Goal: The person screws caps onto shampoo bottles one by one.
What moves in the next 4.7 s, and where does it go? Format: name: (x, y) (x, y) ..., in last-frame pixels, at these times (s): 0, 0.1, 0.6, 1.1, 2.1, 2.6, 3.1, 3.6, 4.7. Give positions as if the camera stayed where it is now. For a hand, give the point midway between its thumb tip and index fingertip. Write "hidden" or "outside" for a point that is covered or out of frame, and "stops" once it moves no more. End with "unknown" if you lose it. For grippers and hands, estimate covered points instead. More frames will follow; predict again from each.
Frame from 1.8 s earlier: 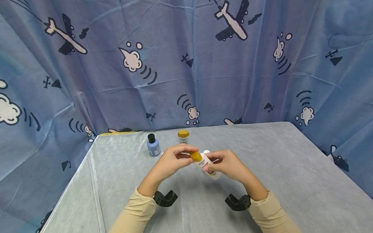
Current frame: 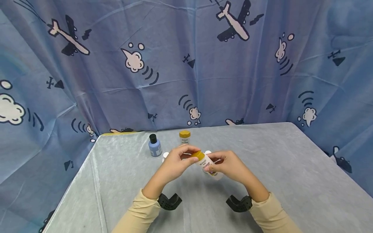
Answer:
white shampoo bottle with gold cap: (207, 165) (208, 166) (208, 163) (204, 159) (204, 160) (205, 159) (208, 163) (208, 167) (215, 154)
left hand: (206, 155) (206, 155) (202, 150) (201, 148) (204, 147) (204, 147) (206, 151) (205, 153) (205, 149)
right hand: (210, 163) (210, 164) (210, 160) (207, 160) (207, 161) (207, 159) (210, 163) (211, 165) (218, 151)

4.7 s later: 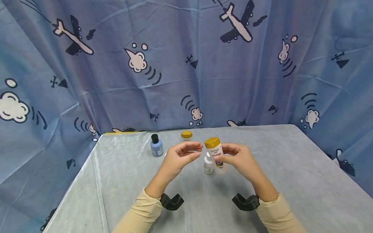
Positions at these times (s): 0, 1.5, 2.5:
white shampoo bottle with gold cap: (217, 155) (227, 149) (225, 153)
right hand: (220, 152) (234, 145) (231, 149)

